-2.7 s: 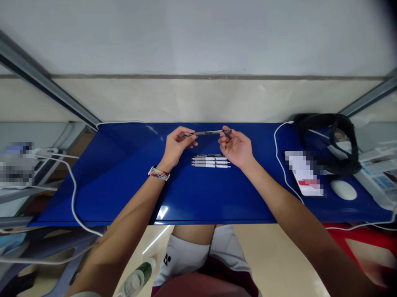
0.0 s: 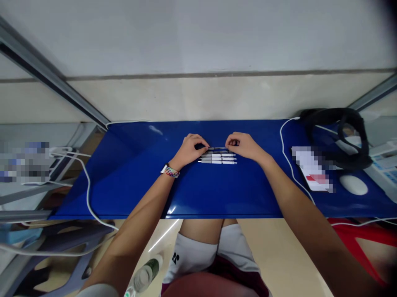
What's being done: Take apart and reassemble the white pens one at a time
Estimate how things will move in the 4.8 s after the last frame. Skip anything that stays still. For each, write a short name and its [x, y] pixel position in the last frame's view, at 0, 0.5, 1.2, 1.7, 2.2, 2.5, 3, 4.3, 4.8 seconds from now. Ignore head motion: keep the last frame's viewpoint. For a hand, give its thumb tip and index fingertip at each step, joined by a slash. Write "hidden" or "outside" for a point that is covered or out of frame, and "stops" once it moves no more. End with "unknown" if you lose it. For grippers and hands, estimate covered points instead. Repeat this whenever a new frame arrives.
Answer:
white pen with grey grip: [218, 163] [218, 163] [218, 163] [218, 163] [218, 163] [217, 162] [215, 162] [214, 135] [213, 134]
left hand: [207, 148]/[209, 150] [209, 143]/[211, 145] [205, 136]/[207, 142] [205, 137]/[206, 142] [192, 130]/[193, 135] [191, 131]/[193, 135] [195, 131]/[195, 137] [203, 131]/[199, 146] [208, 136]/[203, 132]
right hand: [228, 147]/[226, 149] [228, 141]/[226, 144] [225, 137]/[223, 141] [222, 138]/[219, 142] [225, 158]/[225, 162] [225, 164]/[223, 164] [225, 163]/[223, 162] [226, 131]/[225, 131] [228, 131]/[226, 130]

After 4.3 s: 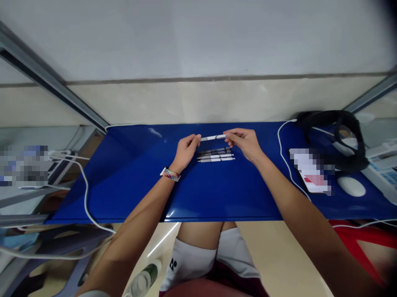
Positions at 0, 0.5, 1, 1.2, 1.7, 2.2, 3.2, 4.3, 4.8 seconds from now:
white pen with grey grip: [212, 138] [211, 136] [211, 136] [211, 137] [212, 136] [215, 133] [221, 129] [220, 129] [214, 137]
left hand: [201, 134]/[198, 148] [206, 139]/[201, 135] [204, 136]/[200, 134] [200, 133]/[198, 145] [195, 130]/[199, 141] [195, 132]/[194, 137] [190, 128]/[188, 137] [194, 131]/[190, 138] [199, 132]/[195, 145]
right hand: [224, 134]/[223, 134] [226, 133]/[224, 133] [224, 136]/[223, 133] [225, 136]/[223, 133] [226, 135]/[225, 132] [230, 133]/[228, 130] [237, 128]/[236, 125] [236, 129]/[236, 126] [226, 136]/[226, 133]

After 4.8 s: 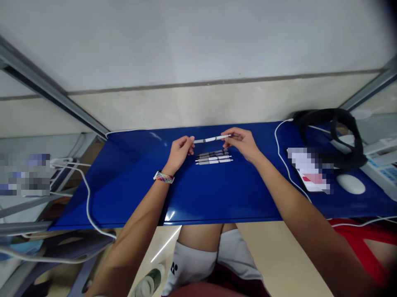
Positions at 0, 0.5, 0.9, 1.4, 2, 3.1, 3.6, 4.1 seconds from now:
left hand: [196, 136]/[193, 148] [192, 134]/[188, 156] [195, 137]/[192, 149] [195, 137]/[193, 136] [199, 141]/[194, 131] [199, 141]/[193, 136] [200, 144]/[195, 132] [202, 145]/[197, 137]

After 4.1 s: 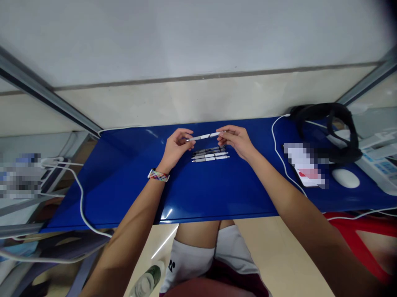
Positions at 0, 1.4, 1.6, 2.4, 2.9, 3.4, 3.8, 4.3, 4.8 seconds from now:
left hand: [197, 143]/[193, 134] [193, 138]/[188, 132] [191, 136]/[186, 132] stops
right hand: [218, 133]/[217, 132] [223, 128]/[213, 125] [223, 128]/[215, 122] [226, 125]/[219, 121] stops

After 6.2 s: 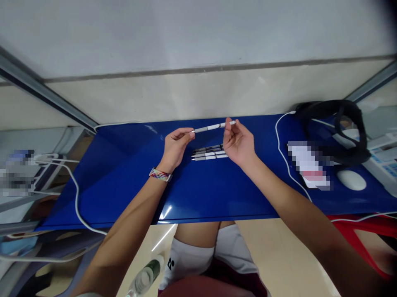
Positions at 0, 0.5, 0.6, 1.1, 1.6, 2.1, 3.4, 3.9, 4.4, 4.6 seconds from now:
white pen with grey grip: [213, 127] [211, 126] [211, 127] [207, 130] [208, 144] stops
white pen with grey grip: [211, 158] [211, 158] [211, 158] [211, 158] [211, 158] [211, 158] [210, 160] [211, 162] [211, 143] [210, 138]
left hand: [194, 133]/[191, 131] [193, 133]/[190, 130] [193, 133]/[191, 130] [192, 134]/[190, 132] [202, 145]/[203, 146] [201, 145]/[204, 145] [197, 141]/[200, 143] [198, 140]/[202, 142] [206, 144]/[206, 144] [203, 140]/[202, 139]
right hand: [234, 119]/[227, 117] [232, 119]/[224, 120] [232, 119]/[224, 120] [217, 131]/[217, 126] [220, 141]/[214, 142] [221, 142]/[216, 144] [215, 164]/[214, 160] [217, 164]/[218, 163] [213, 140]/[213, 143] [215, 132]/[219, 136]

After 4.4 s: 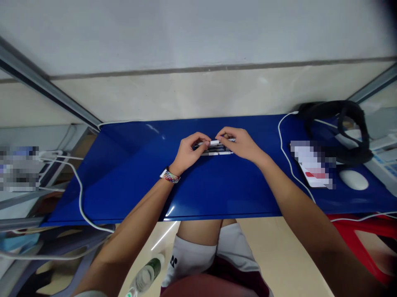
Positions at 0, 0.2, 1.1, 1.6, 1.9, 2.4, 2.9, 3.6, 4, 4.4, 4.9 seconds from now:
white pen with grey grip: [215, 142] [214, 136] [209, 134] [209, 133] [211, 130] [211, 129] [213, 127] [218, 123] [219, 123] [219, 122] [210, 128]
left hand: [210, 143]/[210, 142] [208, 139]/[206, 137] [191, 125]/[191, 147] [188, 124]/[195, 143] [197, 129]/[195, 137] [197, 133]/[194, 130] [189, 129]/[189, 125] [184, 123]/[186, 132] [185, 125]/[185, 125] [185, 126]/[185, 125] [193, 129]/[193, 130]
right hand: [218, 138]/[218, 142] [220, 131]/[223, 135] [222, 131]/[225, 130] [222, 130]/[226, 130] [224, 128]/[228, 129] [227, 127]/[227, 126] [231, 124]/[231, 123] [236, 123]/[237, 119] [236, 122]/[237, 119] [237, 123]/[238, 119] [227, 129]/[227, 126]

